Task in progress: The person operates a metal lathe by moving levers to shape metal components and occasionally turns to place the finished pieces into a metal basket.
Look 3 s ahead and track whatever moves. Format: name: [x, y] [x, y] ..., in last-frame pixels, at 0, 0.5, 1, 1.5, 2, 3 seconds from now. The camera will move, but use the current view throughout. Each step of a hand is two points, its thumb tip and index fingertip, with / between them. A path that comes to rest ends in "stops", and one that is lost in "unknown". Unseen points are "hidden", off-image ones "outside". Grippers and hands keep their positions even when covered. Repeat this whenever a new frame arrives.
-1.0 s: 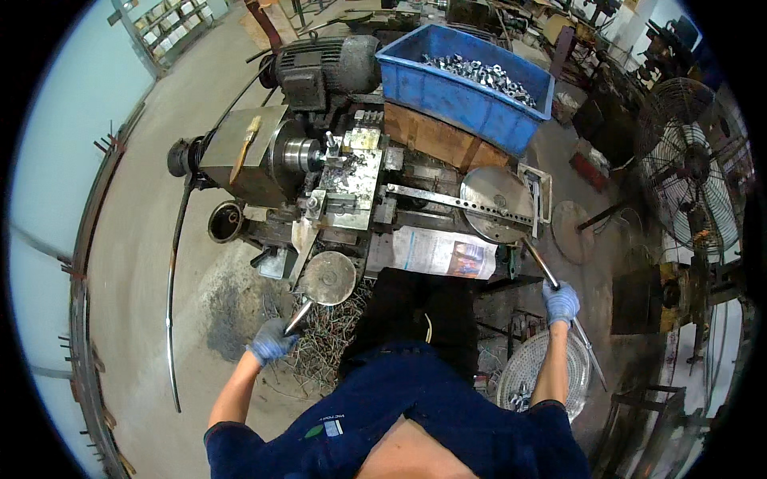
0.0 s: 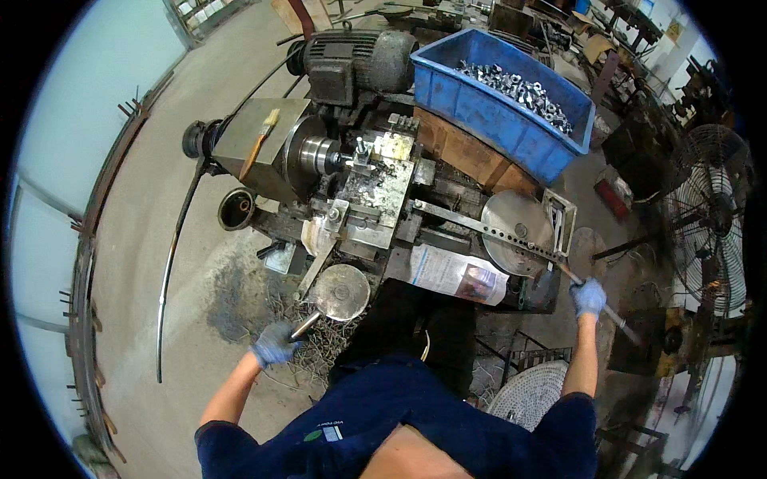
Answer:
long steel feed lever on round disc: [599, 303] [572, 337] [600, 251] stops
long curved chuck lever: [175, 237] [175, 237] [175, 237] [175, 237] [175, 237] [198, 216]
small metal workpiece: hidden hidden hidden [533, 339] [459, 200] [445, 110]
left hand: [300, 344]/[299, 336] [300, 342]/[300, 334] [280, 301]/[284, 302] [285, 256]/[275, 254] [255, 252]/[251, 247] [202, 278]/[201, 280]
right hand: [574, 282]/[585, 284] [557, 306]/[567, 313] [555, 263]/[578, 248] [525, 332]/[533, 332] [438, 203]/[452, 189] [420, 121]/[454, 120]

